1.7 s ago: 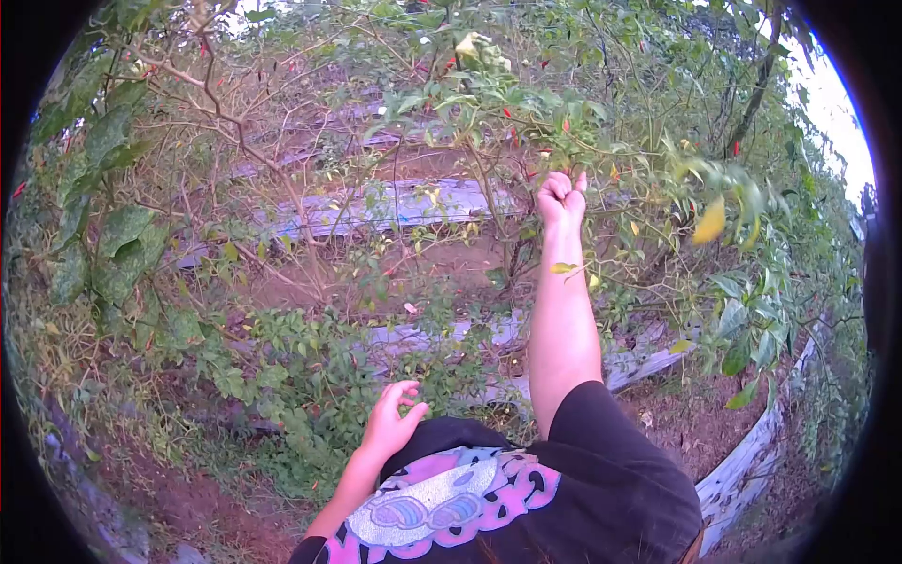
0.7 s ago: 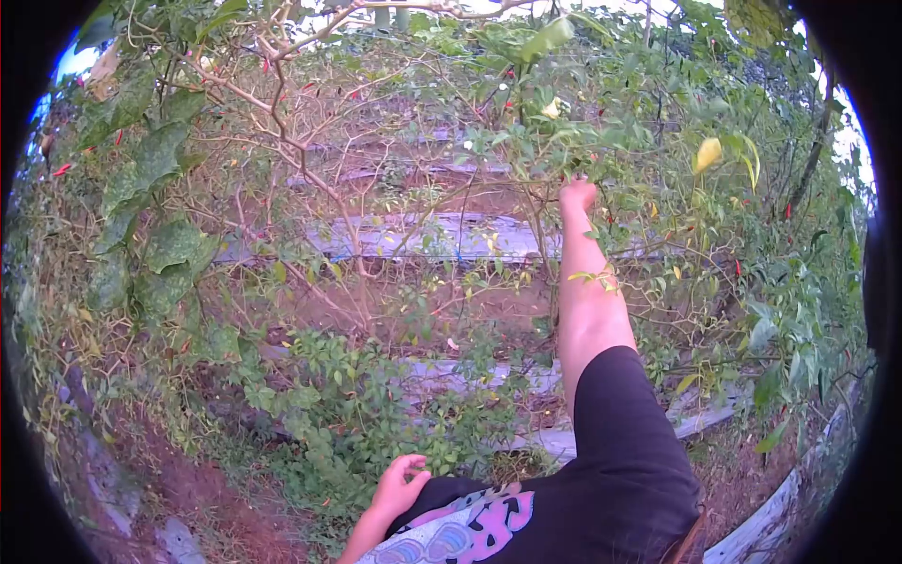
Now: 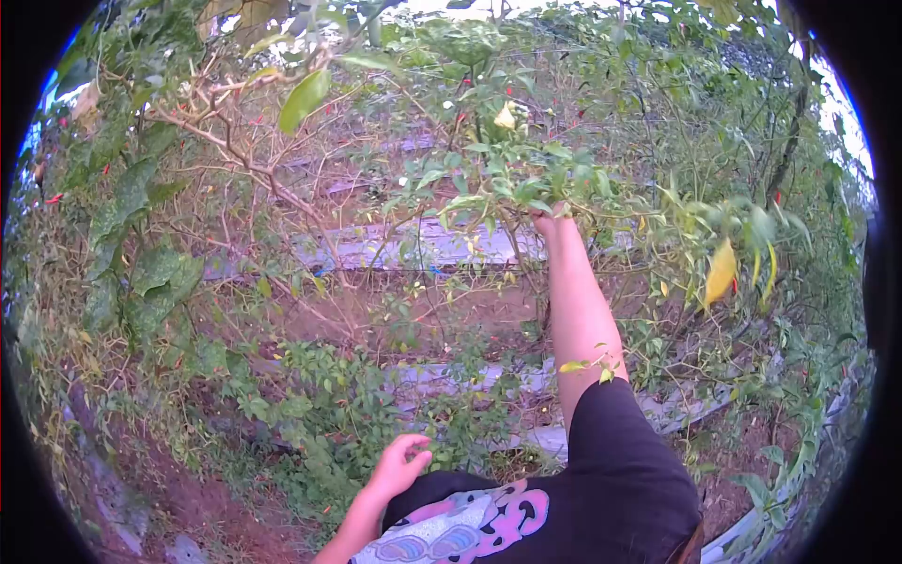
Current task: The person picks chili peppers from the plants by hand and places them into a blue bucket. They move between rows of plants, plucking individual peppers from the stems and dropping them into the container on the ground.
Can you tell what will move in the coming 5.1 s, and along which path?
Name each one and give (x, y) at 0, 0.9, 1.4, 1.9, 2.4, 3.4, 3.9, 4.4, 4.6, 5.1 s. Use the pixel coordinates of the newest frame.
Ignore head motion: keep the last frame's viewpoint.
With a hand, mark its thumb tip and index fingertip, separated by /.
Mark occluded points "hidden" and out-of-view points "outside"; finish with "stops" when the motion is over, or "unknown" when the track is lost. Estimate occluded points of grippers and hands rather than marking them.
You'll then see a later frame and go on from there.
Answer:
handful of red chili peppers: hidden hidden (530, 265) (527, 291) (503, 313) (566, 304) (591, 270) (581, 268) (577, 267) (565, 264)
left hand: (430, 456)/(427, 442) (492, 188)/(491, 173) (477, 235)/(479, 239) (486, 256)/(490, 252) (497, 271)/(500, 266) (547, 226)/(523, 194) (556, 214)/(546, 203) (543, 232)/(535, 223) (544, 230)/(534, 220) (538, 242)/(519, 214)
right hand: (541, 183)/(536, 183) (538, 215)/(532, 216) (533, 249)/(523, 240) (527, 266)/(518, 268) (500, 292)/(500, 300) (567, 277)/(564, 291) (596, 244)/(589, 239) (554, 218)/(554, 218) (551, 219)/(550, 217) (565, 250)/(563, 251)

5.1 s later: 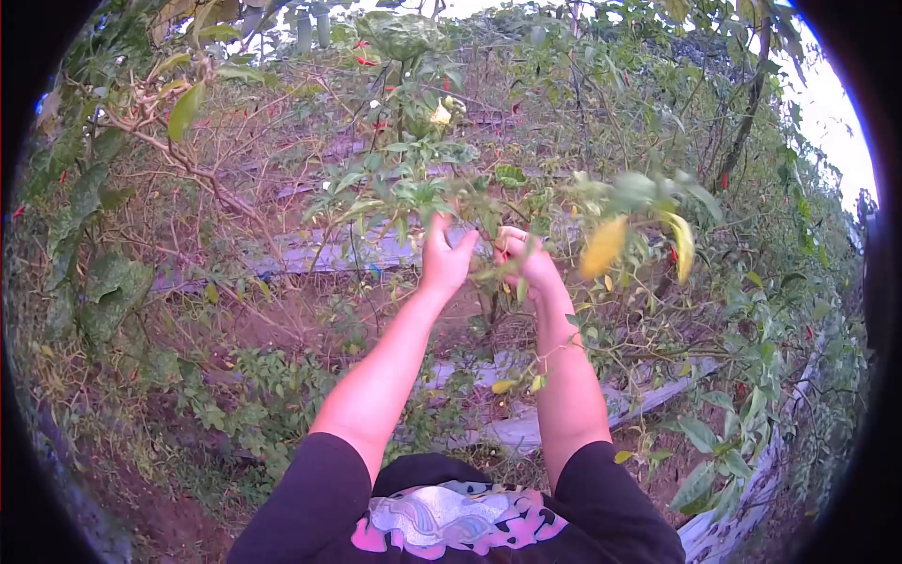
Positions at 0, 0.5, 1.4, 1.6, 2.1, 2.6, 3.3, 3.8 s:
handful of red chili peppers: (502, 254) (491, 354) (473, 427) (491, 463) (544, 547) outside hidden hidden
left hand: (475, 234)/(454, 207) (481, 316)/(489, 315) (464, 417)/(468, 408) (454, 427)/(458, 428) (478, 471)/(483, 467) (467, 505)/(471, 502) (493, 541)/(499, 537) outside/(623, 557)
right hand: (501, 240)/(498, 240) (489, 334)/(483, 333) (477, 415)/(473, 416) (486, 447)/(483, 452) (554, 532)/(549, 533) outside outside outside

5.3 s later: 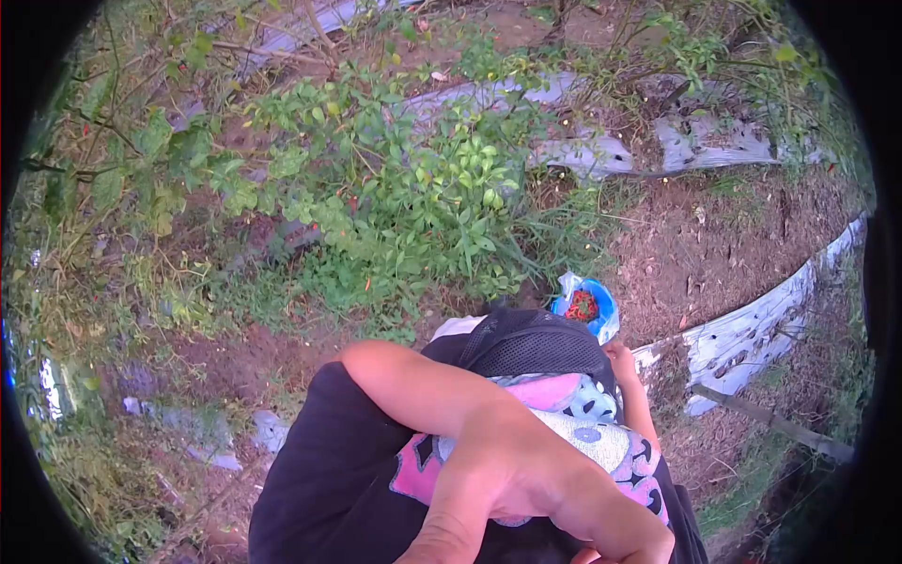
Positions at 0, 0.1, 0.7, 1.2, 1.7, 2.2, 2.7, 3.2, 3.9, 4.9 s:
blue bucket with plastic liner: (584, 309) (584, 309) (584, 309) (584, 309) (584, 309) (584, 309) (587, 308) (625, 351) (706, 374) (790, 312)
left hand: outside (353, 551)/outside (438, 335)/(427, 327) (419, 339)/(421, 348) (426, 309)/(428, 309) (440, 312)/(433, 307) (563, 259)/(557, 249) (685, 246)/(679, 237) (740, 217)/(735, 209) (783, 208)/(779, 206)
right hand: (604, 352)/(604, 351) (603, 360)/(601, 359) (631, 367)/(625, 368) (627, 348)/(625, 347) (607, 402)/(604, 404) (582, 364)/(580, 368) (578, 336)/(573, 339) (613, 376)/(608, 377) (686, 397)/(682, 395) (782, 328)/(779, 328)

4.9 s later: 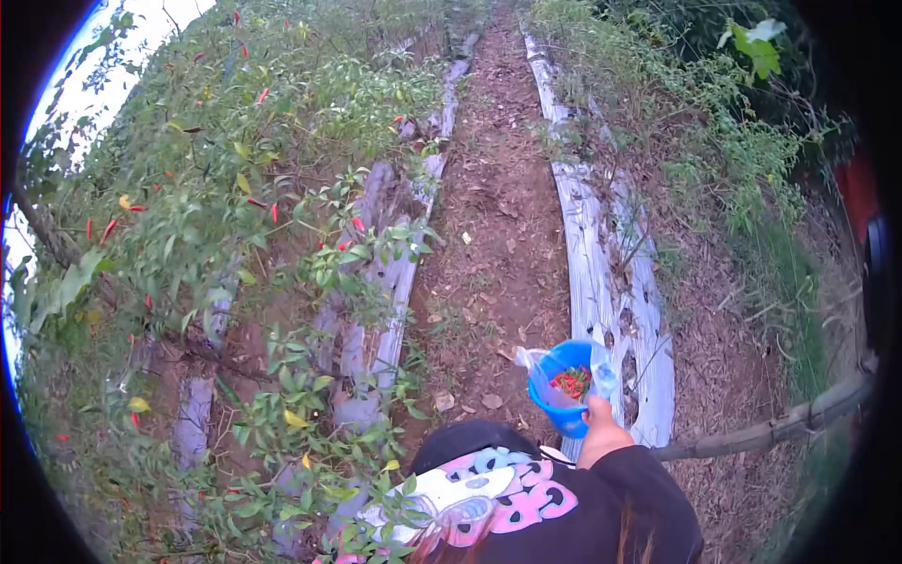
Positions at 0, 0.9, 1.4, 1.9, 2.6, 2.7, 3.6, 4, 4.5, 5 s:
blue bucket with plastic liner: (571, 385) (503, 272) (510, 271) (498, 261) stops
left hand: (374, 483)/(371, 488) (396, 355)/(390, 362) (407, 341)/(402, 345) (420, 342)/(416, 345) (396, 180)/(395, 179) (383, 167)/(384, 168) (374, 140)/(382, 138) (379, 148)/(383, 147) (395, 166)/(395, 165) (388, 165)/(389, 167)
right hand: (589, 398)/(587, 400) (518, 284)/(521, 291) (536, 287)/(540, 291) (532, 268)/(533, 270) (401, 135)/(401, 137) (404, 142)/(404, 144) (388, 112)/(387, 111) (384, 138)/(389, 142) (398, 161)/(405, 167) (418, 165)/(411, 165)

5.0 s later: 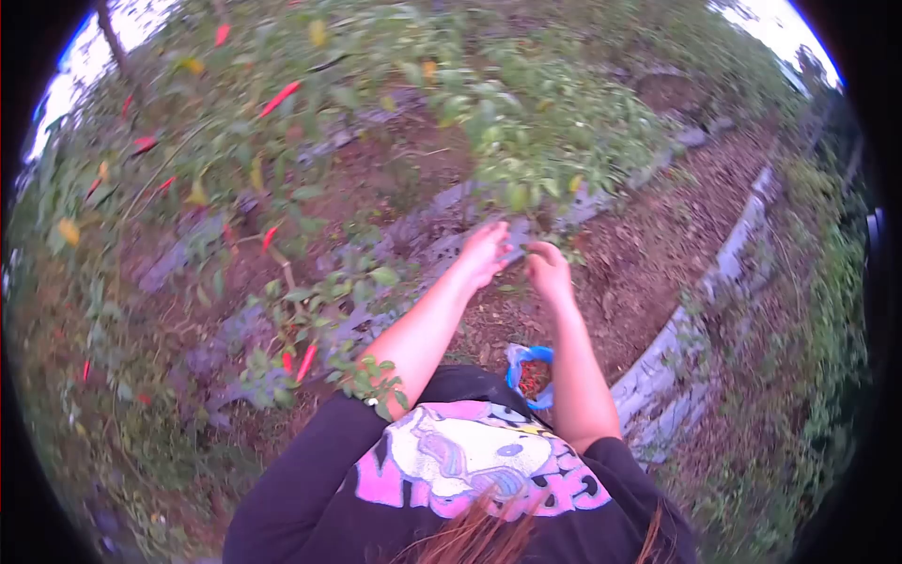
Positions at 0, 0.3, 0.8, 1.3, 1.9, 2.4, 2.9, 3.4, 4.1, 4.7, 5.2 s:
handful of red chili peppers: hidden (518, 316) hidden hidden hidden hidden hidden (371, 350) (415, 368) (386, 363) (387, 360)
left hand: (503, 228)/(507, 227) (401, 289)/(419, 281) (316, 321)/(339, 299) (370, 319)/(368, 308) (384, 325)/(372, 291) (380, 320)/(378, 297) (370, 340)/(359, 305) (354, 363)/(353, 323) (345, 347)/(349, 310) (350, 361)/(355, 326) (371, 331)/(367, 324)
right hand: (536, 256)/(532, 246) (515, 287)/(508, 288) (339, 348)/(352, 350) (396, 331)/(395, 324) (437, 316)/(430, 309) (429, 312)/(422, 309) (360, 338)/(363, 328) (375, 325)/(370, 323) (394, 327)/(381, 329) (370, 354)/(372, 351) (379, 346)/(384, 344)

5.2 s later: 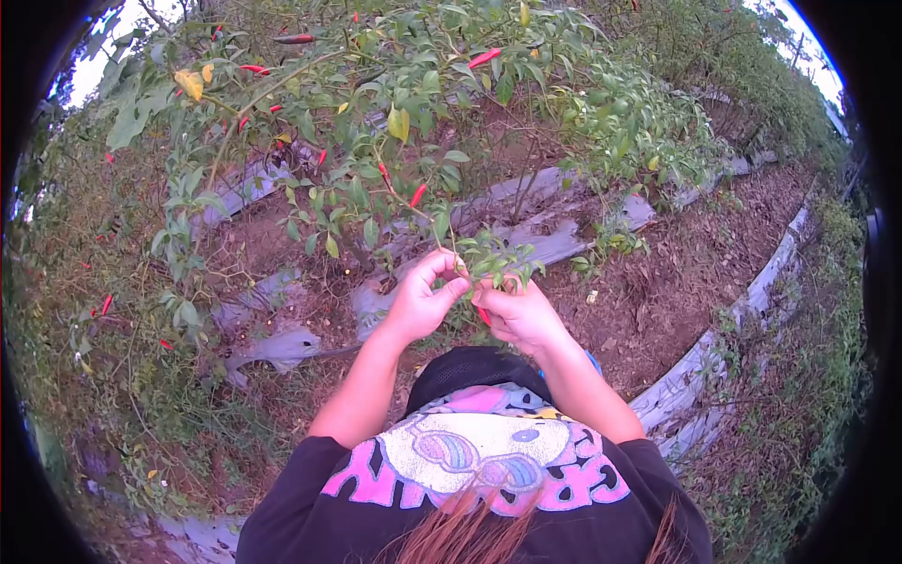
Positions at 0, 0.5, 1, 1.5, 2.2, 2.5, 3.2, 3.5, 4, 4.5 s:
handful of red chili peppers: (483, 313) (479, 366) (518, 249) (444, 228) (448, 221) (447, 229) (449, 186) (450, 163) (483, 172) (518, 236)
left hand: (467, 284)/(462, 277) (464, 269)/(457, 262) (446, 298)/(445, 282) (398, 288)/(398, 256) (436, 187)/(436, 191) (429, 199)/(427, 198) (425, 204)/(427, 208) (397, 191)/(391, 185) (437, 174)/(442, 168) (433, 169)/(427, 173)
right hand: (478, 297)/(483, 297) (478, 342)/(476, 342) (503, 214)/(494, 216) (423, 188)/(427, 199) (452, 204)/(447, 202) (451, 211)/(448, 207) (393, 164)/(407, 168) (417, 172)/(432, 170) (451, 185)/(464, 184) (504, 204)/(508, 217)

